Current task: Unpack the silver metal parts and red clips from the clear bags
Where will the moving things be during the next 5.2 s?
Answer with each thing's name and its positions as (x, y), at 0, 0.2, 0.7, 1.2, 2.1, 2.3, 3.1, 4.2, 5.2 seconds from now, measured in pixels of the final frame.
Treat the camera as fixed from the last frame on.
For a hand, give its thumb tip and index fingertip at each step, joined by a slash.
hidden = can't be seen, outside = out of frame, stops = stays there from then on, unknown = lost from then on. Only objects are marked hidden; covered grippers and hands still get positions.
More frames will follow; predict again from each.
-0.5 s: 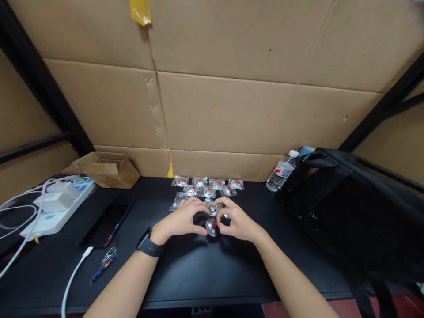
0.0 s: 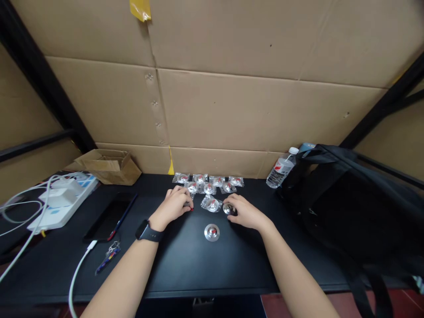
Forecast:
silver metal disc: (229, 208) (229, 207) (230, 210) (231, 213) (213, 203) (213, 202) (212, 201) (206, 209) (211, 204)
silver metal disc: (212, 232) (212, 232) (212, 232) (212, 232) (212, 232) (212, 232) (212, 232) (212, 230) (215, 204)
left hand: (189, 207)/(192, 208) (191, 205)/(190, 209) (205, 201)/(205, 203) (206, 199)/(207, 201) (210, 203)/(213, 203) (209, 203)/(212, 202) (208, 202)/(211, 202) (208, 206)/(208, 210) (210, 200)/(212, 200)
right hand: (229, 217)/(223, 205) (229, 216)/(224, 203) (232, 220)/(227, 206) (234, 222)/(226, 209) (214, 213)/(213, 194) (213, 212)/(213, 194) (212, 211)/(215, 202) (216, 235)/(212, 224) (216, 205)/(216, 202)

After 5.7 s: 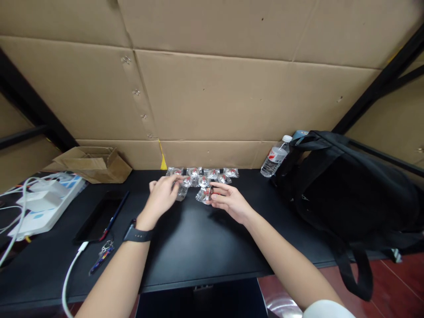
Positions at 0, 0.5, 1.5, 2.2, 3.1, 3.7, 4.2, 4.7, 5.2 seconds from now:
clear plastic bag: (180, 192) (188, 221) (194, 222) (197, 218) (191, 216) (194, 220) (192, 220) stops
silver metal disc: (211, 193) (210, 199) (211, 206) (217, 222) (195, 212) (193, 212) (193, 220) stops
left hand: (179, 182)/(185, 179) (175, 229)/(181, 215) (185, 239)/(197, 231) (203, 251)/(211, 233) (200, 247)/(207, 234) (189, 230)/(192, 226) (184, 225)/(181, 220) (185, 226)/(186, 221) (186, 225)/(188, 219)
right hand: (212, 196)/(209, 183) (207, 210)/(203, 191) (209, 219)/(200, 203) (218, 231)/(218, 223) (199, 217)/(200, 205) (208, 219)/(203, 216) (202, 219)/(196, 209) (197, 222)/(195, 219) (202, 216)/(198, 208)

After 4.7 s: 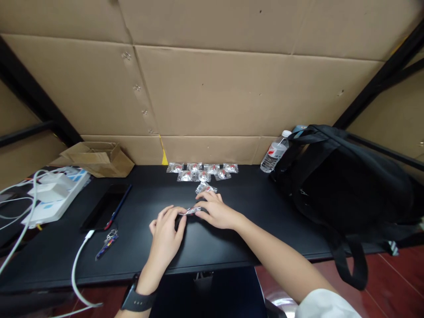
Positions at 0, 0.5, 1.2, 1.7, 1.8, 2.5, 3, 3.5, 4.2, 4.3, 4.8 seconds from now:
clear plastic bag: (191, 211) (190, 210) (188, 184) stops
left hand: (185, 218)/(186, 213) (185, 217)/(188, 211) (199, 204)/(198, 191) (189, 221)/(193, 217) (188, 222)/(191, 219) (182, 215)/(185, 210) (182, 194)/(174, 184) (175, 177)/(167, 167) (172, 169)/(174, 169) (175, 171)/(177, 170) (197, 183)/(200, 179)
right hand: (196, 214)/(195, 211) (201, 209)/(198, 202) (218, 201)/(217, 188) (233, 222)/(230, 210) (232, 222)/(230, 210) (228, 218)/(231, 203) (228, 193)/(237, 181) (229, 176)/(238, 166) (216, 179)/(213, 173) (209, 189)/(207, 177) (212, 185)/(209, 183)

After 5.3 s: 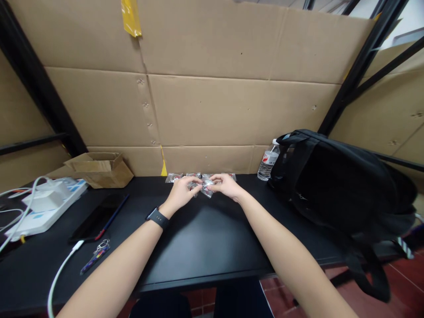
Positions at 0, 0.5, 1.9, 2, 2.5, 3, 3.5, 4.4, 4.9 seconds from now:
clear plastic bag: (206, 188) (206, 179) (231, 177) (233, 178) (243, 186) (243, 186) (243, 186) (235, 182) (209, 181)
silver metal disc: hidden hidden hidden hidden (207, 186) (210, 184) (217, 187) (223, 203) (223, 203)
small red clip: hidden hidden hidden hidden hidden (192, 184) (156, 184) (182, 216) (182, 216)
left hand: (202, 186)/(203, 184) (196, 183)/(197, 180) (205, 196)/(203, 197) (205, 195)/(203, 195) (202, 184)/(206, 185) (192, 184)/(192, 185) (157, 184)/(155, 187) (203, 204)/(208, 200) (205, 190)/(206, 179)
right hand: (207, 189)/(208, 184) (211, 177)/(214, 176) (229, 181)/(227, 175) (217, 191)/(214, 183) (203, 195)/(200, 181) (206, 193)/(205, 180) (217, 195)/(215, 187) (235, 195)/(233, 183) (216, 186)/(212, 175)

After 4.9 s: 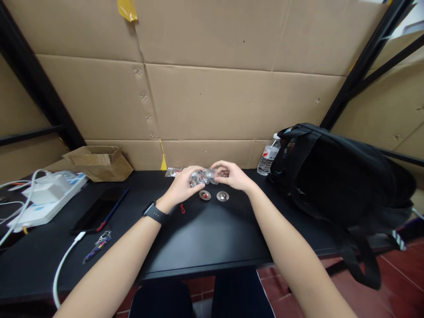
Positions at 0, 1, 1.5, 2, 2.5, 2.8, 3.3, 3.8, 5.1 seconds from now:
clear plastic bag: (188, 185) (188, 185) (188, 185) (188, 185) (192, 188) (193, 185) (200, 190) (207, 178) (162, 162)
clear plastic bag: (209, 175) (153, 176) (153, 176) (153, 176) (153, 176) (153, 176) (153, 176) (153, 176) hidden
silver metal disc: (205, 195) (202, 178) (205, 177) (224, 187) (222, 191) (223, 198) stops
small red clip: hidden hidden (206, 178) (186, 206) stops
left hand: (205, 184)/(205, 173) (194, 181)/(194, 180) (201, 180)/(203, 181) (189, 197)/(193, 190) (191, 187)/(194, 185) (192, 190)/(195, 186) (199, 180)/(203, 177) (196, 182)/(198, 172) (163, 167)/(166, 164)
right hand: (216, 180)/(212, 169) (204, 178)/(207, 170) (203, 185)/(206, 171) (226, 202)/(218, 191) (222, 204)/(217, 192) (216, 196)/(212, 190) (201, 184)/(200, 178) (216, 171)/(216, 173) (208, 178)/(211, 166)

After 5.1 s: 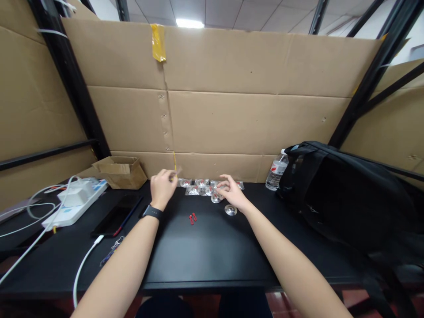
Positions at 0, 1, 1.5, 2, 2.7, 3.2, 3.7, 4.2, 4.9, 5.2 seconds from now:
clear plastic bag: (176, 173) (166, 181) (162, 185) stops
silver metal disc: (216, 194) (217, 197) (218, 197) (215, 190) (220, 196) (230, 207) (230, 210) (230, 210) (230, 210) hidden
silver metal disc: hidden hidden hidden (220, 199) (220, 199) (220, 199) (220, 198) (211, 198) (224, 201) (230, 208)
small red clip: hidden hidden hidden (217, 186) (206, 200) (193, 215) (195, 220) (190, 219) stops
small red clip: hidden hidden hidden hidden hidden (220, 198) (221, 197) (214, 199) (201, 210) (196, 219)
left hand: (176, 177)/(178, 175) (169, 188)/(168, 181) (193, 188)/(196, 185) (210, 192)/(211, 189) (202, 201)/(203, 203) (189, 214)/(199, 212) (191, 222)/(196, 219) (208, 198)/(211, 199) (202, 208)/(200, 210) (195, 220)/(195, 218)
right hand: (217, 190)/(220, 178) (217, 202)/(214, 191) (217, 201)/(214, 194) (214, 190)/(217, 185) (219, 206)/(215, 194) (233, 217)/(227, 206) (228, 202)/(221, 198) (215, 200)/(212, 200) (226, 199)/(223, 198) (233, 206)/(230, 204)

